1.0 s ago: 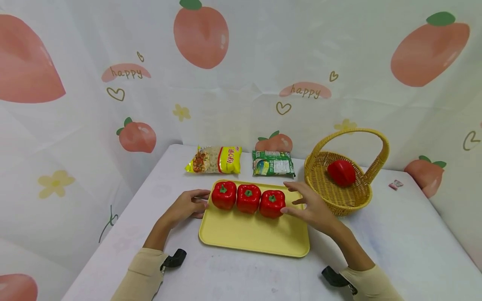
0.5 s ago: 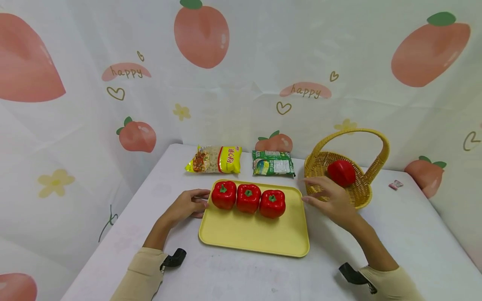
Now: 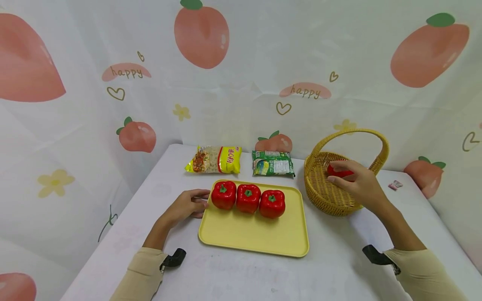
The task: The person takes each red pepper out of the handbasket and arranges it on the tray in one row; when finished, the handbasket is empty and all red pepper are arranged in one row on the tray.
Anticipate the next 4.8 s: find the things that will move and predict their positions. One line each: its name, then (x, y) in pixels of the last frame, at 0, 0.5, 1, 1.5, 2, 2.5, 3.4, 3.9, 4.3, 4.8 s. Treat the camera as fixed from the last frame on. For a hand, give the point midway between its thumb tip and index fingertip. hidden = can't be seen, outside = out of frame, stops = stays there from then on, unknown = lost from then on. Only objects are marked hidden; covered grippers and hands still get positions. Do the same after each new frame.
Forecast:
red bell pepper: (340, 171) (340, 171) (340, 171) (341, 173) (338, 173) (337, 173) (335, 172) (335, 176) (333, 184) (314, 196)
right hand: (329, 173) (335, 157) (333, 156) (333, 159) (330, 162) (332, 165) (334, 166) (339, 173) (335, 183) (317, 195)

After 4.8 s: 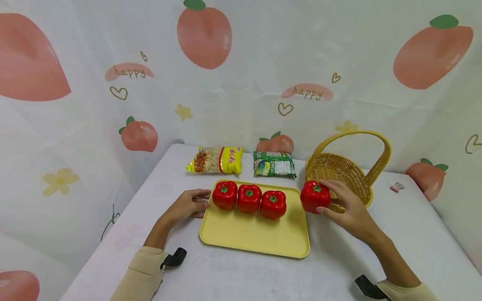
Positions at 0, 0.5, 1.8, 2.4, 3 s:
red bell pepper: (315, 196) (305, 201) (301, 207) stops
right hand: (318, 196) (308, 201) (301, 208) stops

